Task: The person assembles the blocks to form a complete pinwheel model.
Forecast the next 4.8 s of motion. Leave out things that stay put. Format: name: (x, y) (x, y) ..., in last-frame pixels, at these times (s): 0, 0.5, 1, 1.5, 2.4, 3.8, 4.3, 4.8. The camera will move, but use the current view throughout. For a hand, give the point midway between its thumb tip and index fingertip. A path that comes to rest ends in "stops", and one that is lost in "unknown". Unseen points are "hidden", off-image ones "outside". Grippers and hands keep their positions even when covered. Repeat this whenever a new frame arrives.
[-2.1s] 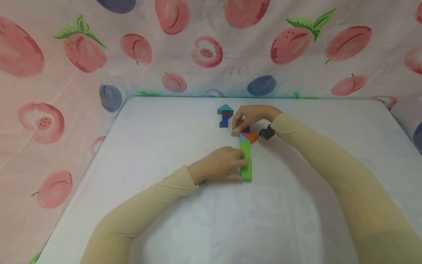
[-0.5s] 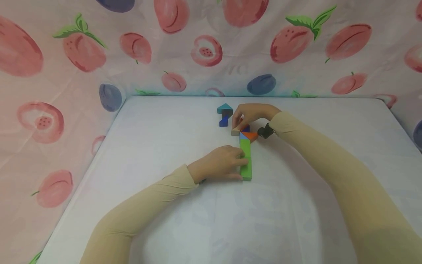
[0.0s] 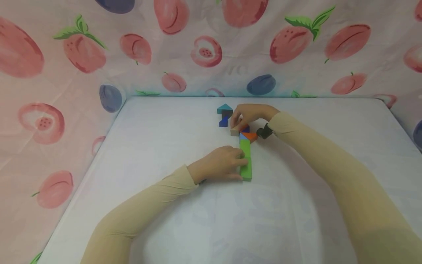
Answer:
teal triangle block: (224, 108) (224, 108) (224, 108) (224, 108) (224, 108) (225, 107) (236, 112) (228, 118)
right hand: (235, 131) (235, 130) (236, 130) (235, 129) (237, 128) (230, 108) (238, 111) (230, 116)

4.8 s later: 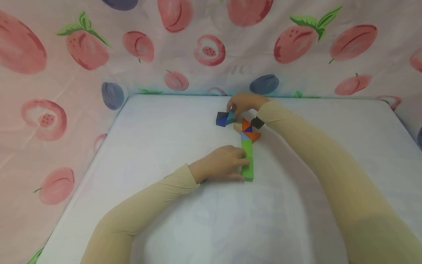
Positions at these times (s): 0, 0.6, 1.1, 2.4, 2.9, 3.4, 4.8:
teal triangle block: (230, 117) (225, 124) (226, 126) (229, 125) (225, 129) stops
right hand: (232, 116) (226, 123) (228, 124) (236, 124) (228, 126) (236, 124) (240, 119)

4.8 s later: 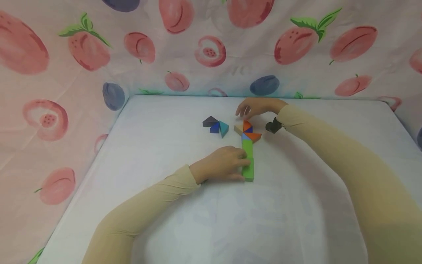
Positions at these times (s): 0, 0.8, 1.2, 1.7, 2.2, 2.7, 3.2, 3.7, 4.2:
teal triangle block: (224, 128) (224, 128) (223, 128) (225, 130) (231, 130) stops
right hand: (241, 119) (241, 121) (223, 125) (224, 129) (233, 130) (235, 130) (239, 127) (239, 127) (219, 124)

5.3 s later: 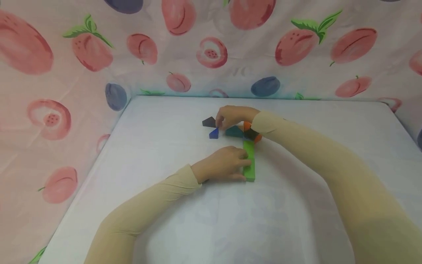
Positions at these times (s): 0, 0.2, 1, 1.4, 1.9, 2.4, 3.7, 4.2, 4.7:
left hand: (247, 173) (247, 173) (248, 172) (247, 172) (248, 172) (247, 172) (243, 164) (229, 154) (211, 138)
right hand: (221, 130) (223, 131) (216, 132) (217, 134) (221, 127) (255, 141) (256, 162) (260, 159) (258, 171)

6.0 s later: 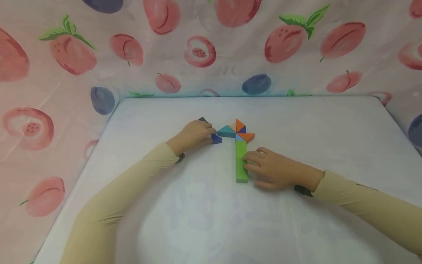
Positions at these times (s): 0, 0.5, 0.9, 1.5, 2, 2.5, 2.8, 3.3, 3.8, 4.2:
small dark blue triangle block: (216, 139) (226, 138) (228, 138) (231, 137) stops
left hand: (215, 138) (223, 139) (224, 137) (225, 133) (228, 135) (228, 137) (228, 137) stops

